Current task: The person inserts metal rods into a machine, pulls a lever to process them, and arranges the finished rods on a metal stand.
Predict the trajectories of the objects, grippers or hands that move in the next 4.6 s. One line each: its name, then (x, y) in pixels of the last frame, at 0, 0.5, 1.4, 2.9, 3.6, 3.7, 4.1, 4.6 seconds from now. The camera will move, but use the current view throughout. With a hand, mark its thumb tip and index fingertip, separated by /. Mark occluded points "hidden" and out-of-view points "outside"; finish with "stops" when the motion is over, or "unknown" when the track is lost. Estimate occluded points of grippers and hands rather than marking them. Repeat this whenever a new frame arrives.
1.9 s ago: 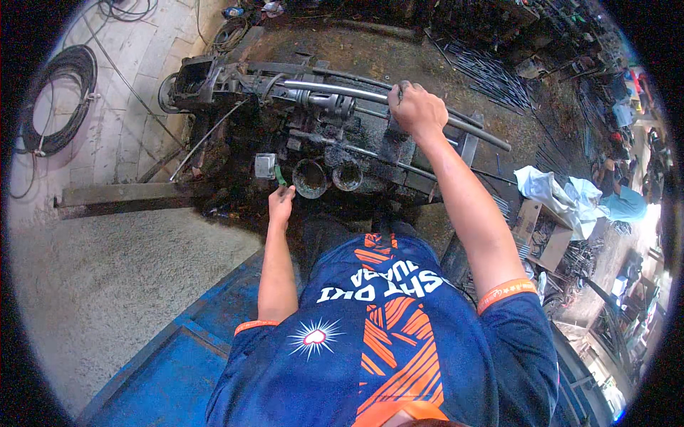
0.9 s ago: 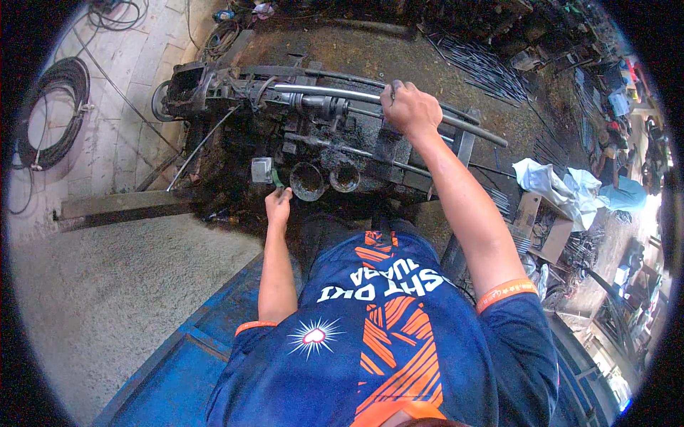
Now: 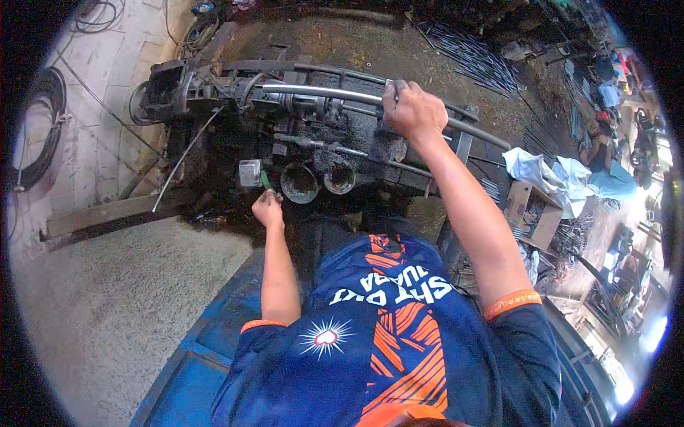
long shiny metal handle bar: (393, 104) (382, 100) (358, 93) stops
long thin metal lever rod: (184, 156) (184, 156) (186, 148) (162, 88) (141, 84) (142, 79) (155, 72) (143, 78)
dark metal pulley wheel: (141, 104) (141, 104) (141, 104) (161, 96) (155, 99) (153, 99) (150, 97) (146, 97)
left hand: (270, 190)/(273, 190) (280, 195)/(278, 200) (183, 148)/(185, 141) (165, 80)/(166, 71) (162, 84)/(162, 77) (161, 86)/(161, 80) (154, 93)/(154, 88) (151, 85)/(151, 78)
right hand: (391, 87)/(399, 89) (388, 87)/(399, 89) (206, 124)/(201, 127) (186, 93)/(193, 88) (167, 90)/(171, 91) (170, 82)/(174, 83) (185, 75)/(191, 74) (174, 85)/(178, 85)

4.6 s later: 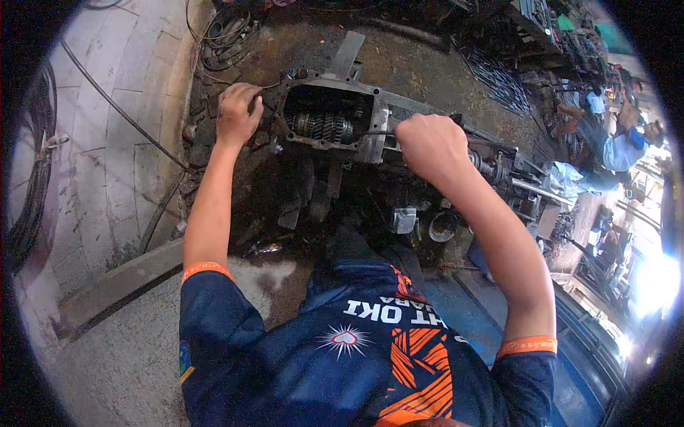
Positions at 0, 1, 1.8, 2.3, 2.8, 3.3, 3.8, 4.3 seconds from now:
long shiny metal handle bar: (540, 192) (540, 192) (540, 192) (540, 192) (536, 176) stops
green switch lever: (421, 232) (421, 232) (421, 232) (421, 232) (421, 232) (440, 237) (419, 229) (421, 231)
long thin metal lever rod: (427, 136) (423, 137) (455, 229) (461, 253) (481, 258) stops
left hand: (260, 100)/(258, 89) (258, 111)/(253, 107) (428, 191)/(432, 181) (427, 227)/(432, 205) (401, 234)/(400, 233) (439, 244)/(432, 239) (432, 238)/(415, 232) (436, 236)/(416, 229)
right hand: (415, 143)/(416, 144) (421, 148)/(414, 135) (438, 208)/(432, 200) (486, 202)/(486, 190) (535, 167)/(531, 161) (537, 167)/(530, 162) (538, 169)/(531, 166) (540, 172)/(533, 168)

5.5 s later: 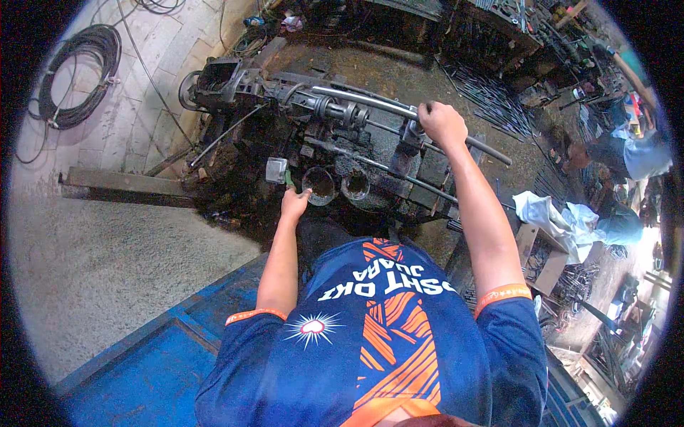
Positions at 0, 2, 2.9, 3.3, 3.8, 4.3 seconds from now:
right hand: (423, 106)/(429, 113) (429, 108)/(435, 113) (433, 108)/(443, 116) (433, 109)/(444, 116) (433, 110)/(437, 113) (433, 112)/(439, 111)

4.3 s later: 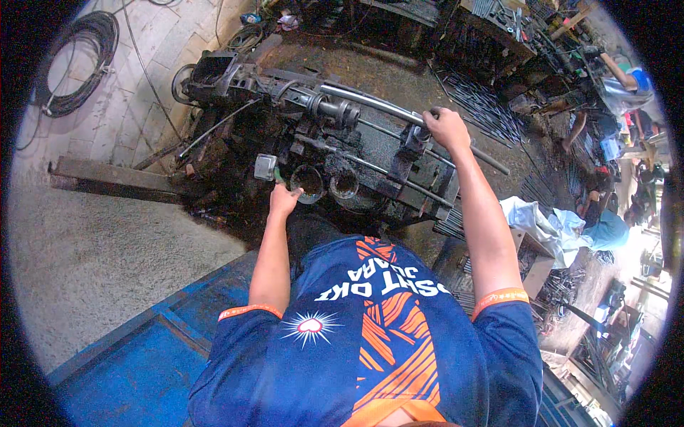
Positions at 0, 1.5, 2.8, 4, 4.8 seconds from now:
long shiny metal handle bar: (421, 120) (423, 121) (423, 123) (432, 130) (414, 154)
left hand: (302, 190)/(288, 188) (300, 192)/(285, 189) (294, 187)/(280, 179) (376, 107)/(374, 96) (397, 184)/(394, 193)
right hand: (426, 113)/(431, 113) (429, 117)/(435, 116) (426, 120)/(434, 121) (460, 147)/(469, 144) (420, 86)/(428, 85)

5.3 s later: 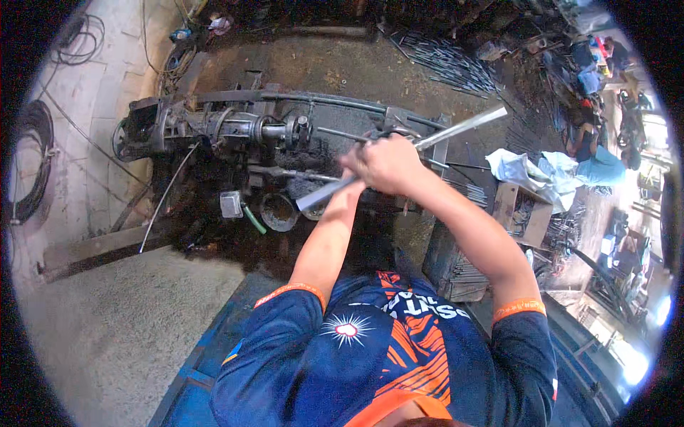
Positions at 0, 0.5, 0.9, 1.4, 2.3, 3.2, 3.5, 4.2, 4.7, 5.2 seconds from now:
long shiny metal handle bar: (401, 153) (412, 131) (408, 127) (457, 142) (452, 151) stops
steel rod with shiny ends: (347, 136) (354, 145) (349, 149) (375, 151) (252, 203) (206, 314) (224, 288) (292, 249) (537, 280) (496, 250)
left hand: (367, 143)/(370, 139) (369, 146)/(371, 153) (363, 148)/(368, 144) (361, 149)/(363, 150) (229, 214)/(232, 201) (218, 379)/(137, 299) (179, 317)/(170, 276) (208, 255)/(220, 206) (517, 281)/(520, 271) (499, 246)/(498, 239)
right hand: (347, 166)/(371, 166) (473, 132)/(489, 104) (401, 148)/(420, 120) (465, 161)/(451, 133) (291, 199)/(284, 185) (301, 213)/(275, 191) (252, 279)/(218, 208) (555, 262)/(560, 218) (501, 286)/(514, 278) (492, 248)/(492, 246)

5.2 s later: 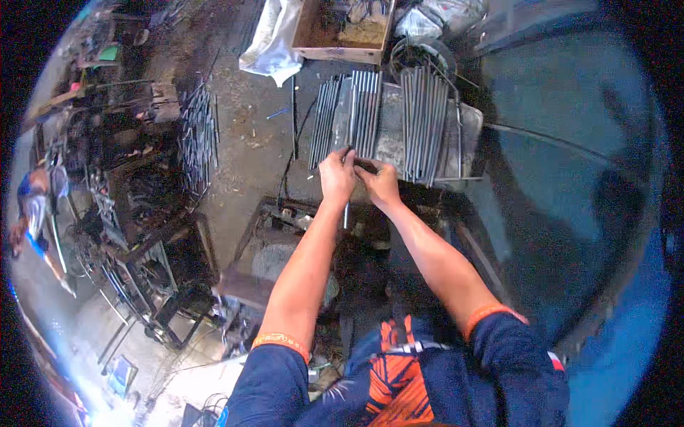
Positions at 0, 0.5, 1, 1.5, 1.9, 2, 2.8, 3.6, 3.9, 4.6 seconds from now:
steel rod with shiny ends: (349, 176) (372, 118) (372, 119) (374, 121) (372, 121) (372, 121) (372, 121) hidden hidden hidden
dull brown steel rod: hidden hidden hidden hidden hidden hidden (409, 126) (213, 281) outside outside
left hand: (350, 151)/(342, 145) (341, 112)/(335, 112) (343, 111)/(338, 111) (344, 109)/(337, 108) (345, 112)/(337, 110) (345, 109)/(338, 108) (405, 123)/(396, 121) (219, 289)/(212, 276) outside outside
right hand: (353, 168)/(355, 158) (375, 129)/(375, 126) (379, 122)/(379, 120) (378, 125)/(380, 123) (372, 125)/(379, 121) (373, 125)/(379, 122) (414, 132)/(426, 125) (244, 244)/(228, 246) (184, 415)/(181, 400) outside

